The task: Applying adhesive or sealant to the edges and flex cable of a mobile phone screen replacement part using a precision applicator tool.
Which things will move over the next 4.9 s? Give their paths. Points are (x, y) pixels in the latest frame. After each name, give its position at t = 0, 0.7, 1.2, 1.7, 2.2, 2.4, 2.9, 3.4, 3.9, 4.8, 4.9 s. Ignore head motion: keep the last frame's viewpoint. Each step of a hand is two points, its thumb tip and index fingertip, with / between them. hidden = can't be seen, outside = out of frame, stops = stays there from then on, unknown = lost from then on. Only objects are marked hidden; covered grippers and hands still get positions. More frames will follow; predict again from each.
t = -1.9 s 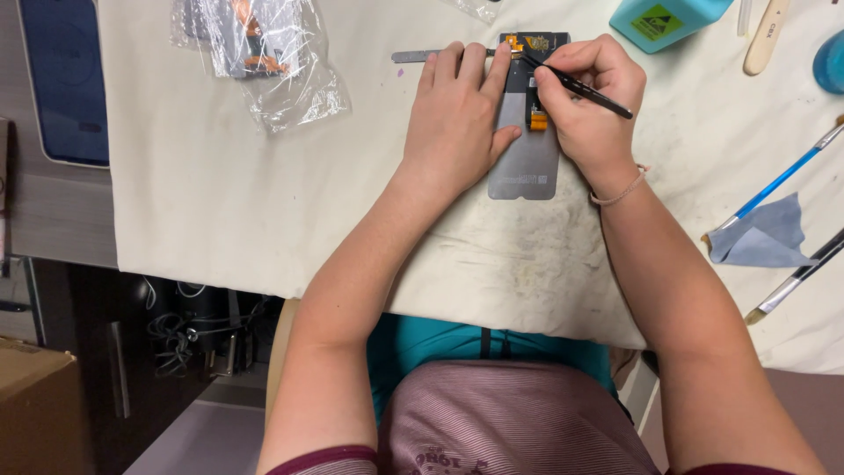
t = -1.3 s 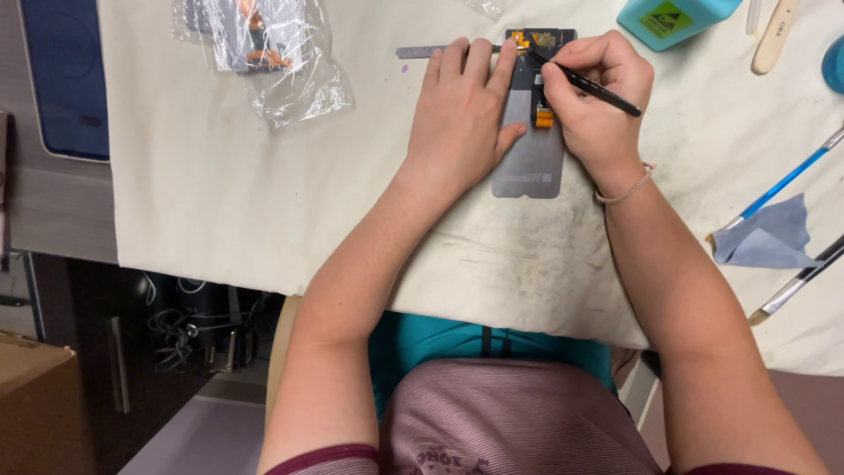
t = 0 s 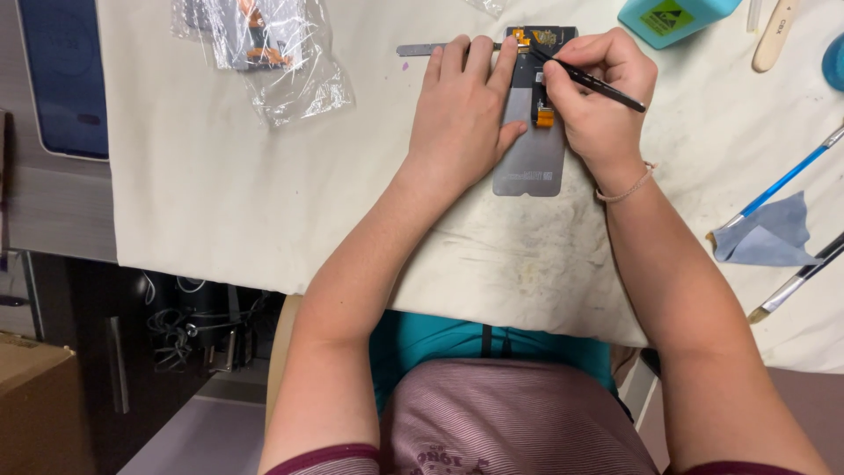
black curved-tip tweezers: (588, 80) (587, 81) (588, 80) (589, 79) (592, 77) (591, 78) (589, 77) (586, 78) (586, 83) (593, 84) (614, 83)
right hand: (552, 61)/(570, 66) (551, 61)/(569, 67) (553, 63)/(569, 67) (551, 59)/(571, 63) (556, 54)/(576, 63) (555, 53)/(575, 65) (550, 56)/(573, 60) (548, 60)/(569, 62) (552, 62)/(571, 67) (565, 61)/(582, 60) (577, 52)/(604, 61)

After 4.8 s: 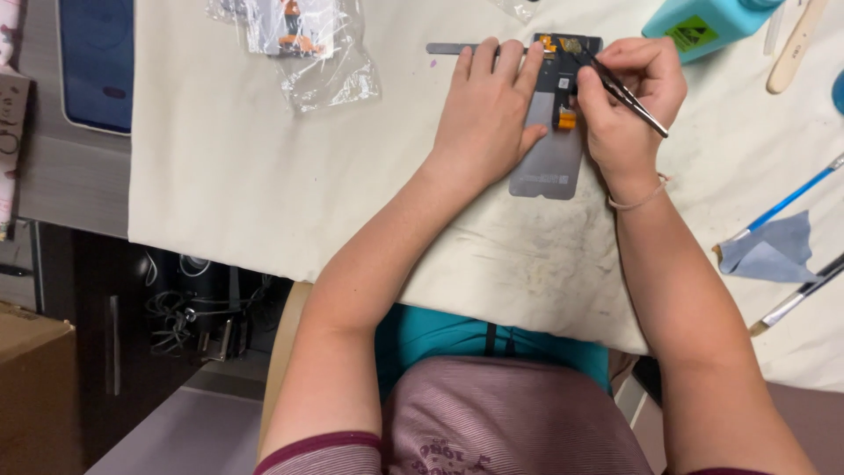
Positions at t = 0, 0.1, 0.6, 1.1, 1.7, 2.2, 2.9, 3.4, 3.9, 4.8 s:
black curved-tip tweezers: (618, 88) (640, 88) (630, 82) (617, 63) (634, 81) stops
black straight tweezers: (487, 50) (488, 45) (460, 57) (444, 52) stops
left hand: (547, 132)/(536, 43) (548, 128)/(538, 38) (545, 126)/(499, 38) (543, 127)/(485, 35) (545, 129)/(554, 48) (545, 129)/(548, 53) stops
right hand: (593, 64)/(610, 64) (606, 56)/(632, 66) (596, 57)/(620, 61) (579, 40)/(600, 46) (603, 53)/(621, 59) (602, 51)/(624, 59) (603, 50)/(626, 59) (602, 48)/(625, 55) (600, 49)/(622, 55) (599, 53)/(621, 61)

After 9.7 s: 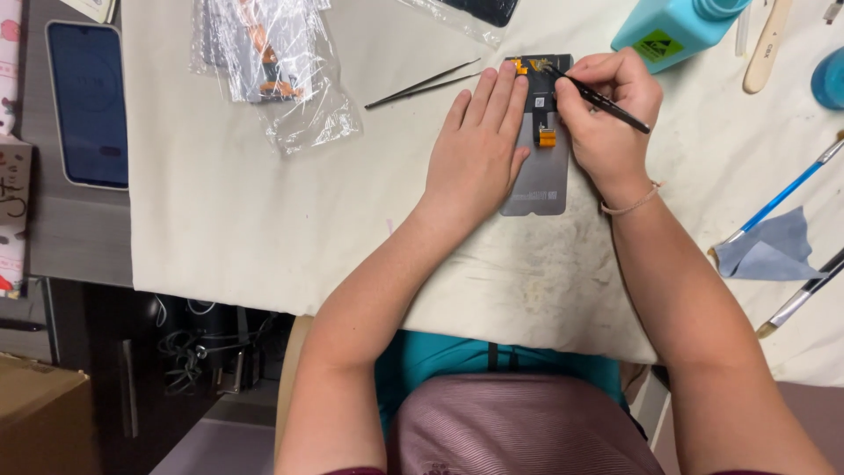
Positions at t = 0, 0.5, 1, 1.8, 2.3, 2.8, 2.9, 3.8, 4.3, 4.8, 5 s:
black curved-tip tweezers: (599, 100) (596, 98) (597, 95) (596, 99) (596, 101) (596, 89) (589, 90) (581, 92) stops
left hand: (528, 151)/(521, 80) (528, 151)/(522, 80) (528, 150)/(522, 80) (530, 187)/(532, 112) stops
right hand: (566, 76)/(582, 81) (565, 76)/(581, 83) (564, 73)/(582, 76) (562, 76)/(575, 81) (560, 79)/(577, 82) (556, 67)/(574, 72) (547, 72)/(567, 76) (540, 77)/(558, 77) stops

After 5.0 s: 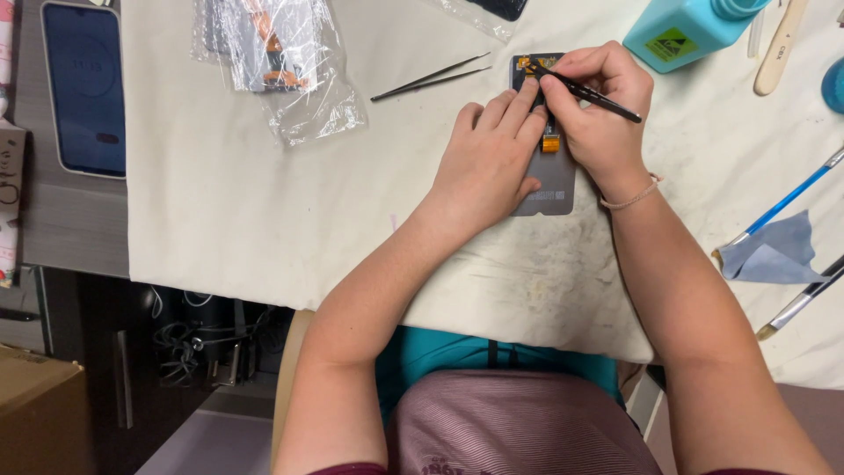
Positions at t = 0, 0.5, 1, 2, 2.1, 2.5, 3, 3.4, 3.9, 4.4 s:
phone screen replacement panel with orange flex cable: (542, 133) (542, 133) (542, 133) (542, 133) (542, 133) (542, 133) (564, 137) (560, 143) (555, 146) (548, 163)
black curved-tip tweezers: (587, 92) (586, 91) (586, 90) (589, 93) (590, 92) (609, 98) (778, 230) (770, 235) stops
small brush with translucent pink handle: hidden hidden hidden hidden hidden hidden outside outside outside (607, 85)
left hand: (532, 189)/(540, 105) (533, 190)/(541, 101) (532, 190)/(540, 104) (532, 189)/(540, 105) (532, 189)/(539, 107) (533, 188)/(541, 108) (564, 186)/(550, 79) (572, 188)/(529, 90) (565, 218)/(552, 128) (551, 254)/(549, 169)
right hand: (549, 75)/(568, 77) (549, 74)/(566, 75) (548, 73)/(565, 73) (551, 73)/(563, 77) (549, 72)/(566, 74) (579, 71)/(595, 68) (757, 224)/(791, 280) outside (824, 209)/outside (558, 67)/(565, 58)

